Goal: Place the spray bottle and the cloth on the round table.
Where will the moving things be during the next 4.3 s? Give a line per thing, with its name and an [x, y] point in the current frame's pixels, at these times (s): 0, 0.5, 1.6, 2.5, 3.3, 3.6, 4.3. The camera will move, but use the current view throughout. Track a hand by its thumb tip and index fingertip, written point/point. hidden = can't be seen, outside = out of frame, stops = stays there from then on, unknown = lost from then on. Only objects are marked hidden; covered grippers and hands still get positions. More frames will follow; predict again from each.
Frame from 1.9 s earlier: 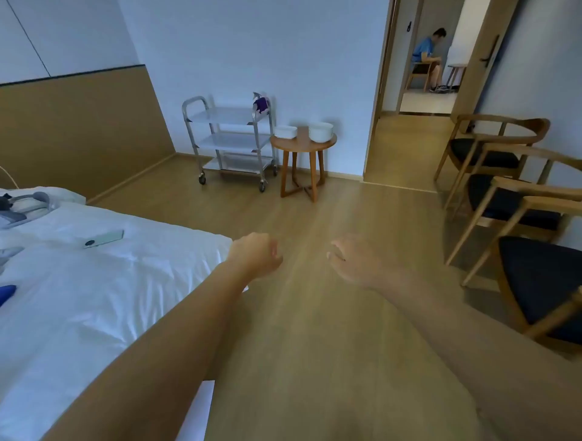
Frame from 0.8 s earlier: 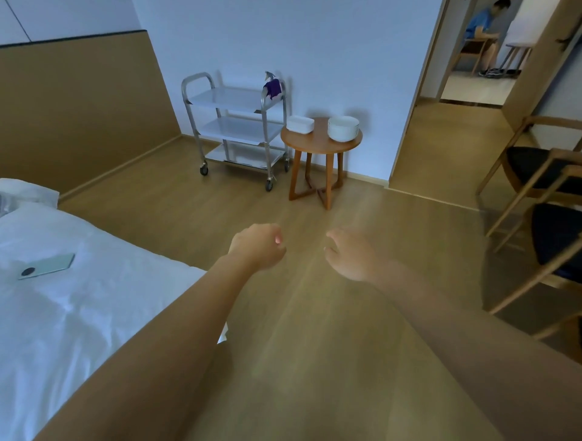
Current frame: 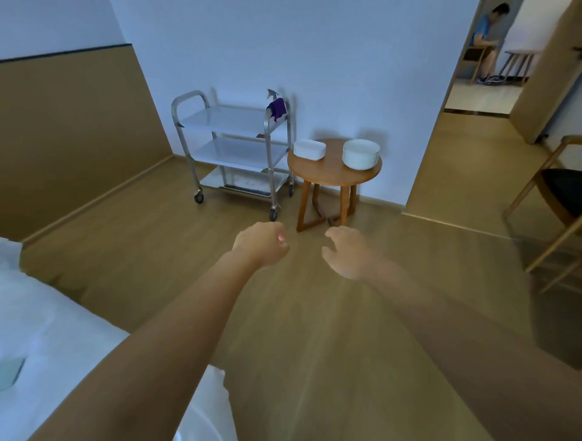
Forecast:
left hand: [283, 239]/[283, 235] [274, 197]/[275, 196] [300, 131]/[300, 133] [283, 114]/[284, 115] [285, 101]/[285, 101] [275, 96]/[276, 96] [264, 96]/[265, 97]
right hand: [324, 245]/[327, 238] [302, 197]/[306, 194] [316, 138]/[317, 140] [295, 116]/[298, 113] [294, 100]/[295, 100] [282, 96]/[284, 97] [273, 93]/[275, 92]

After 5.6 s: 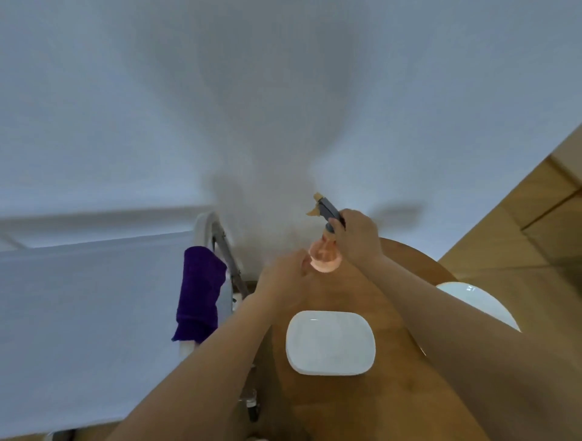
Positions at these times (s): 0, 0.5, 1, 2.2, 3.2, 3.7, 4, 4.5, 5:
orange spray bottle with grey trigger: [326, 238] [359, 278] [366, 296] [369, 283] stops
purple cloth: [199, 295] [199, 295] [199, 295] [199, 295] [205, 290] [314, 315] [408, 396] [443, 438] [404, 396]
left hand: [309, 266]/[310, 260] [341, 295]/[341, 290] [339, 303]/[338, 295] [281, 290]/[284, 287] [195, 287]/[190, 264] [298, 288]/[295, 268] [380, 328]/[382, 331] [405, 402]/[406, 415] [373, 381]/[363, 368]
right hand: [335, 215]/[339, 225] [367, 266]/[368, 269] [373, 286]/[376, 289] [276, 295]/[271, 294] [201, 275]/[205, 272] [306, 278]/[305, 284] [392, 344]/[385, 349] [434, 423]/[431, 415] [412, 372]/[406, 362]

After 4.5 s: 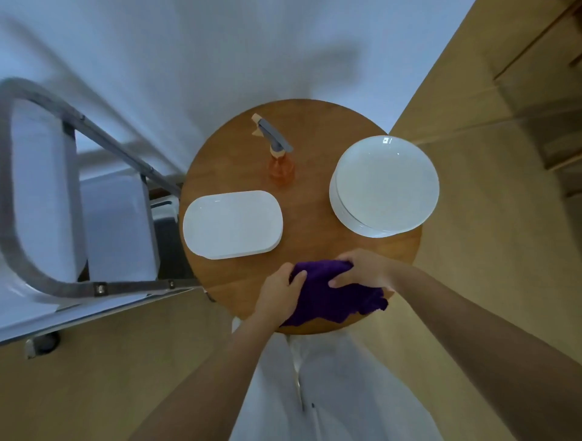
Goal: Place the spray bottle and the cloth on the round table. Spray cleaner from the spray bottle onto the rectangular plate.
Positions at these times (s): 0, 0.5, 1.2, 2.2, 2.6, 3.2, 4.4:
orange spray bottle with grey trigger: [278, 155] [278, 155] [278, 155] [278, 155] [278, 155] [278, 155] [268, 140]
purple cloth: [327, 293] [311, 262] [300, 260] [315, 257] [359, 273] stops
left hand: [303, 268]/[302, 278] [285, 254]/[280, 244] [206, 232]/[198, 243] [293, 273]/[286, 278] [349, 300]/[343, 302] [315, 280]/[312, 281] [198, 225]/[186, 222]
right hand: [325, 281]/[326, 275] [326, 239]/[323, 232] [257, 215]/[265, 206] [329, 277]/[333, 275] [389, 284]/[392, 283] [364, 271]/[375, 247] [257, 121]/[266, 124]

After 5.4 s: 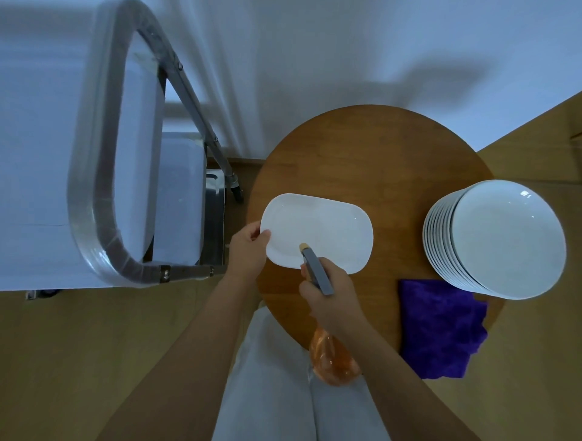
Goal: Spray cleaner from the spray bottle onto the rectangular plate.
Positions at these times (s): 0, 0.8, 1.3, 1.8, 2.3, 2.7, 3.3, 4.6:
orange spray bottle with grey trigger: [327, 327] [351, 352] [357, 361] [364, 299] [356, 291] [351, 304] [331, 330] [382, 345]
white rectangular plate: [316, 233] [315, 228] [327, 213] [334, 164] [324, 170] stops
white rectangular plate: hidden hidden [321, 240] [321, 240] [321, 240] [321, 240] [309, 229] [322, 220]
left hand: [266, 226]/[271, 222] [262, 234]/[262, 225] [271, 218]/[273, 212] [290, 157]/[288, 156] [280, 167]/[276, 168] [277, 175]/[277, 195] [257, 201]/[259, 199] [262, 211]/[261, 208]
right hand: [297, 278]/[300, 274] [337, 301]/[339, 296] [333, 313]/[336, 304] [350, 256]/[357, 243] [342, 254]/[347, 234] [332, 267]/[336, 247] [303, 282]/[306, 280] [362, 288]/[367, 290]

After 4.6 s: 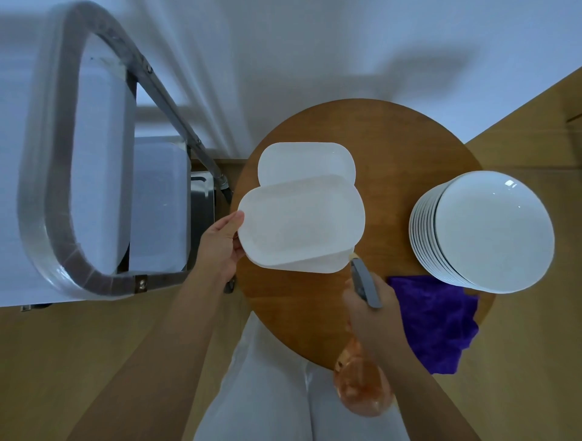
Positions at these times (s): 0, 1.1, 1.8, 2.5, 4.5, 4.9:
orange spray bottle with grey trigger: [364, 347] [337, 290] [312, 322] [297, 322] [337, 301] [336, 300]
white rectangular plate: [301, 221] [304, 164] [306, 169] [306, 169] hidden hidden
white rectangular plate: [314, 264] [314, 264] [314, 264] [298, 233] [307, 162] [310, 168]
left hand: [241, 214]/[241, 211] [262, 146]/[260, 146] [256, 225]/[250, 228] [242, 218]/[248, 219] [256, 151]/[261, 157] [264, 156]/[259, 162]
right hand: [343, 289]/[346, 291] [323, 256]/[324, 239] [282, 278]/[286, 273] [276, 268]/[280, 269] [322, 262]/[322, 248] [320, 263]/[320, 247]

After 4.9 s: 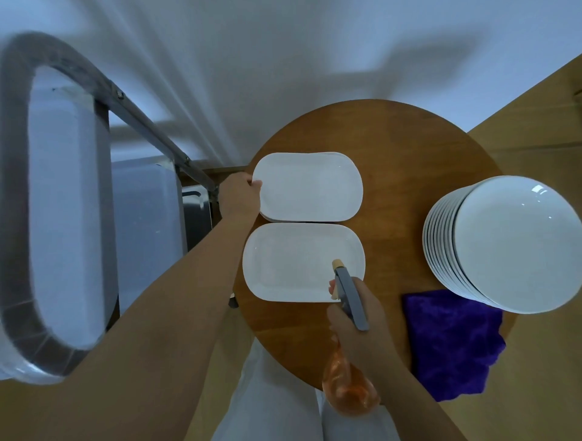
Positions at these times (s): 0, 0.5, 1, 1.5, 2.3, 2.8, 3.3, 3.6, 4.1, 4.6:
orange spray bottle with grey trigger: [350, 349] [328, 380] [319, 387] [352, 399] [364, 393] [367, 380] [348, 393] [335, 409] [373, 408] [367, 416]
white rectangular plate: [304, 262] [300, 264] [290, 267] [292, 264] [302, 198] [306, 186] [308, 186] [308, 186] [308, 186] hidden
white rectangular plate: hidden hidden [302, 267] [302, 267] [302, 267] [302, 267] [302, 267] [299, 267] [299, 271] [309, 220]
left hand: [257, 176]/[252, 182] [251, 258]/[251, 271] [232, 249]/[238, 248] [232, 258]/[235, 255] [243, 200]/[247, 195] [252, 181]/[248, 184] [252, 251]/[243, 259] [244, 250]/[238, 261] [243, 256]/[249, 252] [246, 209]/[253, 215]
right hand: [328, 301]/[327, 289] [289, 323]/[296, 323] [284, 330]/[289, 329] [325, 329]/[324, 334] [339, 335]/[337, 325] [345, 327]/[345, 316] [314, 338]/[316, 335] [295, 348]/[302, 352] [348, 340]/[351, 352] [338, 360]/[334, 351]

